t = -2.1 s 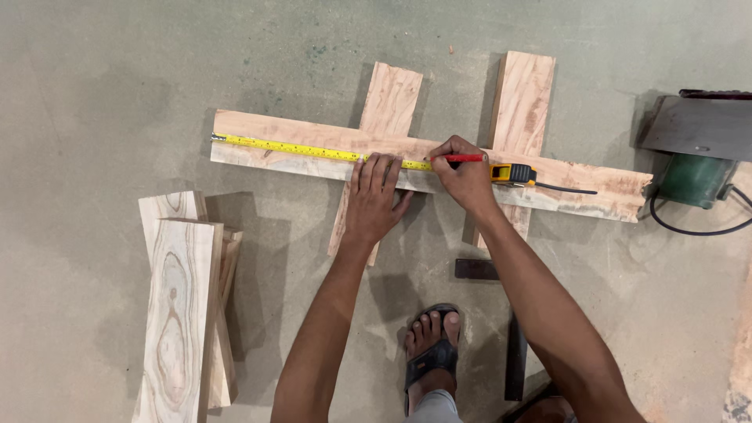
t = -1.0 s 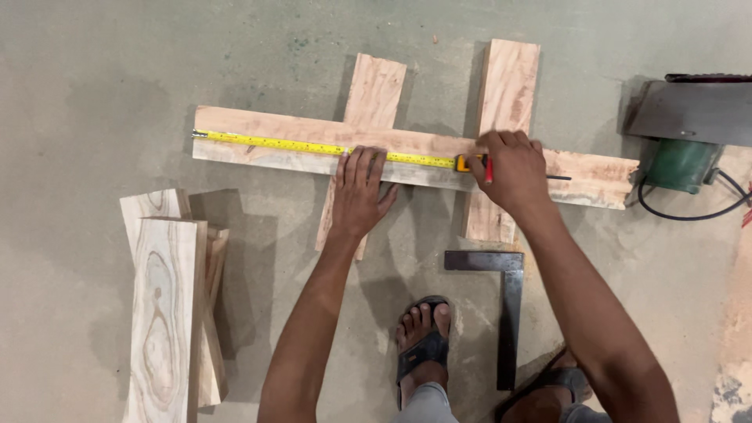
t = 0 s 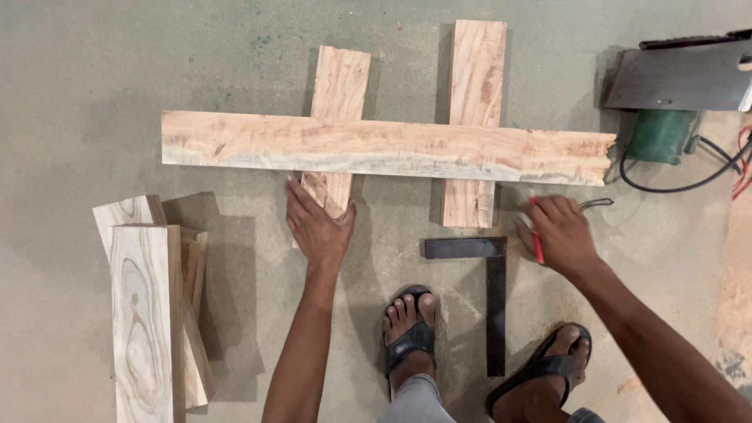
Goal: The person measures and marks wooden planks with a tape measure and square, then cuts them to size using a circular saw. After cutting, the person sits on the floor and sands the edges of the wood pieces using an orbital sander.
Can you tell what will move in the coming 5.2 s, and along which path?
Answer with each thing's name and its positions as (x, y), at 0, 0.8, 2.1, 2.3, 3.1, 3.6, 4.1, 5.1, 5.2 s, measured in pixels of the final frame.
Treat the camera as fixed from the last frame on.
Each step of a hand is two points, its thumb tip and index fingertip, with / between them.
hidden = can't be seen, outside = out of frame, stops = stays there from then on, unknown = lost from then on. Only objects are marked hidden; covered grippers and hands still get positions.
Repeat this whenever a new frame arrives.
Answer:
long wooden plank with a jagged end: (385, 148) (401, 139) (481, 135) (510, 141) (524, 143) stops
yellow and black tape measure: (537, 229) (555, 246) stops
red pencil: (536, 239) (510, 116) outside (678, 207) (520, 254) (518, 225) (521, 213) (555, 151) (556, 146)
black metal try square: (496, 280) (496, 280) (496, 280) (496, 280) (502, 293) (498, 150) (497, 140) (500, 147) (499, 146)
green circular saw: (674, 96) (674, 96) (703, 260) (716, 261) stops
left hand: (351, 204)/(290, 179) (383, 173)/(343, 119) (459, 170)/(447, 99) (494, 175)/(486, 106) (456, 271)/(451, 244) (465, 122)/(469, 86) (478, 121)/(467, 84) stops
right hand: (518, 226)/(527, 207) (492, 127)/(511, 80) (735, 214)/(742, 213) (675, 176)/(676, 173) (508, 236)/(508, 224) (505, 208)/(514, 195) (516, 195)/(518, 182) (547, 148)/(548, 127) (546, 143)/(548, 122)

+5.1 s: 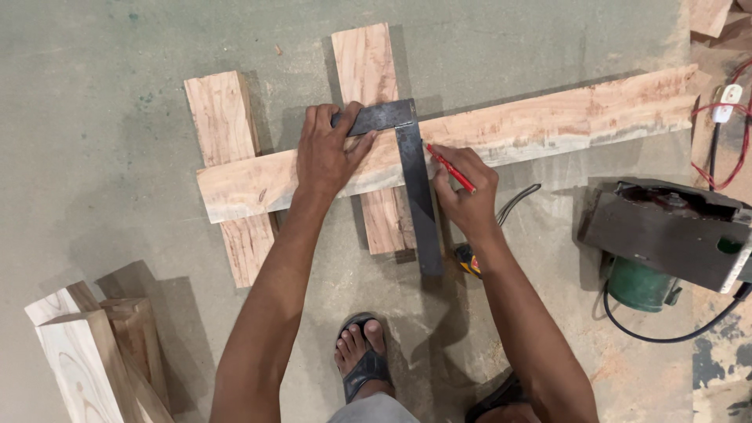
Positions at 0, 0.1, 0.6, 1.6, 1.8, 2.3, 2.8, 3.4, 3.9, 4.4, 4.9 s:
red pencil: (450, 168) (450, 162) (464, 202) (480, 216) (477, 193) (479, 187) (451, 181) (441, 158) (449, 206) (452, 198) (486, 218)
left hand: (375, 136)/(358, 108) (376, 136)/(358, 108) (374, 136)/(355, 104) (373, 134)/(357, 105) (373, 134)/(357, 107) (372, 135)/(354, 107) (378, 138)/(355, 106) (377, 139)/(356, 107) (376, 141)/(356, 111) (377, 140)/(356, 108) (368, 159)/(338, 131)
right hand: (442, 165)/(436, 144) (441, 159)/(434, 139) (448, 206)/(441, 192) (469, 202)/(466, 174) (474, 188)/(473, 163) (473, 183)/(471, 168) (449, 180)/(440, 159) (436, 158)/(427, 136) (448, 203)/(435, 178) (442, 200)/(434, 180) (476, 219)/(468, 206)

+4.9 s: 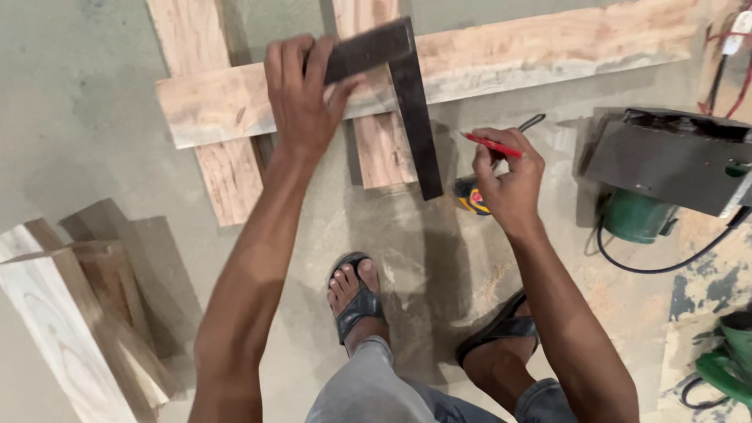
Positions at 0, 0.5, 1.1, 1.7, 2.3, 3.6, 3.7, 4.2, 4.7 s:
long wooden plank with a jagged end: (432, 68) (432, 68) (420, 79) (434, 73) (446, 70) (426, 67) stops
red pencil: (492, 145) (424, 186) (430, 199) stops
black metal try square: (407, 80) (418, 253) (423, 259) stops
green circular saw: (663, 172) (663, 172) (655, 177) (713, 153) (617, 121) (492, 128) stops
left hand: (363, 82)/(330, 45) (386, 245)/(368, 215) (323, 120)/(341, 58) (326, 109)/(343, 47) (329, 124)/(342, 52) (332, 114)/(354, 46) stops
right hand: (481, 147)/(472, 132) (422, 191)/(434, 204) outside/(743, 168) (740, 172)/(739, 169) (653, 50)/(642, 48) (513, 35)/(512, 69) (512, 32)/(510, 68) (510, 40)/(508, 72) (510, 40)/(510, 72)

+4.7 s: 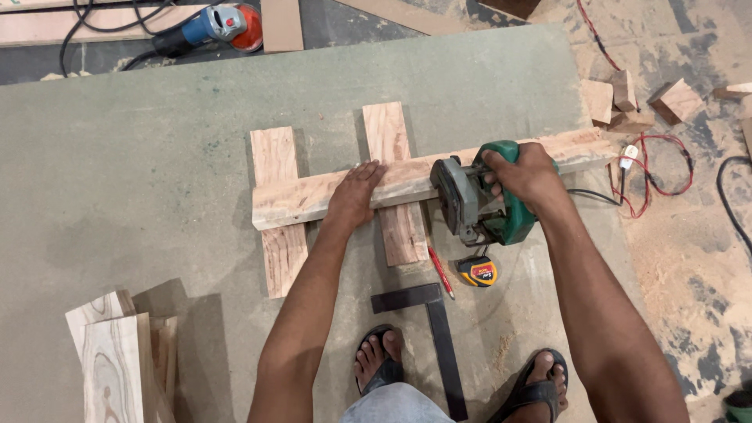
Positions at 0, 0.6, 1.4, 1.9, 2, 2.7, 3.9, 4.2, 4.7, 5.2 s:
green circular saw: (484, 194) (484, 193) (483, 191) (480, 188) (480, 186) (478, 179) (472, 172) (469, 171) (468, 168) (464, 162)
right hand: (486, 154)/(489, 171) (488, 156)/(492, 173) (486, 157)/(492, 177) (486, 154)/(493, 177) (486, 154)/(493, 176) (485, 149)/(492, 169) (481, 145)/(489, 161) (480, 144)/(488, 160) (477, 141)/(486, 156) (475, 136)/(483, 153)

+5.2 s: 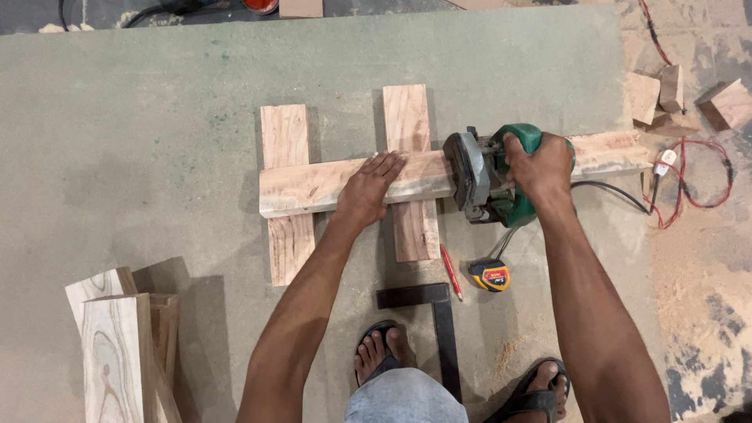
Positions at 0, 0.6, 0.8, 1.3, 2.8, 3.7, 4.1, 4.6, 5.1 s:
long wooden plank with a jagged end: (447, 173) (447, 173) (447, 174) (447, 173) (541, 171) (541, 171) (544, 170) (494, 150) (470, 153)
short wooden plank with a grey edge: hidden hidden hidden hidden (354, 181) (94, 406) (98, 362) stops
green circular saw: (497, 175) (496, 168) (496, 167) (491, 149) (593, 253) (609, 245) stops
left hand: (378, 205)/(403, 158) (377, 206)/(403, 157) (379, 206)/(404, 157) (378, 203)/(403, 157) (373, 209)/(390, 155) (149, 338)/(82, 332) (338, 231)/(326, 201) (399, 148)/(404, 141) (384, 124)/(394, 140)
right hand: (507, 137)/(513, 155) (505, 130)/(512, 148) (505, 130)/(512, 147) (504, 120)/(508, 137) (555, 229)/(575, 219) (397, 201)/(393, 196) (464, 199)/(473, 145) (430, 183)/(443, 120) (406, 190)/(422, 131)

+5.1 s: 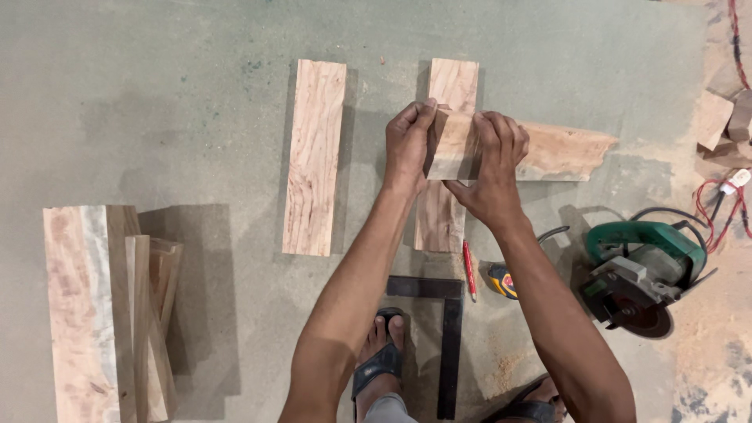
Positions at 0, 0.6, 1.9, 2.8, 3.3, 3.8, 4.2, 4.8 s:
long wooden plank with a jagged end: (523, 149) (510, 156) (423, 157) (423, 150) (419, 162) (409, 164) (401, 166) (401, 166)
yellow and black tape measure: (503, 281) (503, 281) (503, 281) (503, 281) (503, 281) (515, 282) (485, 234) (522, 173)
red pencil: (469, 269) (469, 269) (476, 255) (549, 163) (541, 190) (521, 279) (499, 232) (540, 157)
left hand: (433, 101)/(440, 121) (438, 151)/(412, 115) (472, 208)/(480, 193) (413, 153)/(409, 129) (402, 164)/(401, 132) (420, 199)/(418, 139) (459, 225)/(463, 209) (279, 157)/(279, 170)
right hand: (442, 178)/(477, 116) (457, 195)/(483, 117) (472, 271)/(486, 265) (528, 178)/(548, 143) (532, 193)/(535, 185) (496, 295)/(524, 264) (485, 238)/(486, 216) (515, 173)/(542, 150)

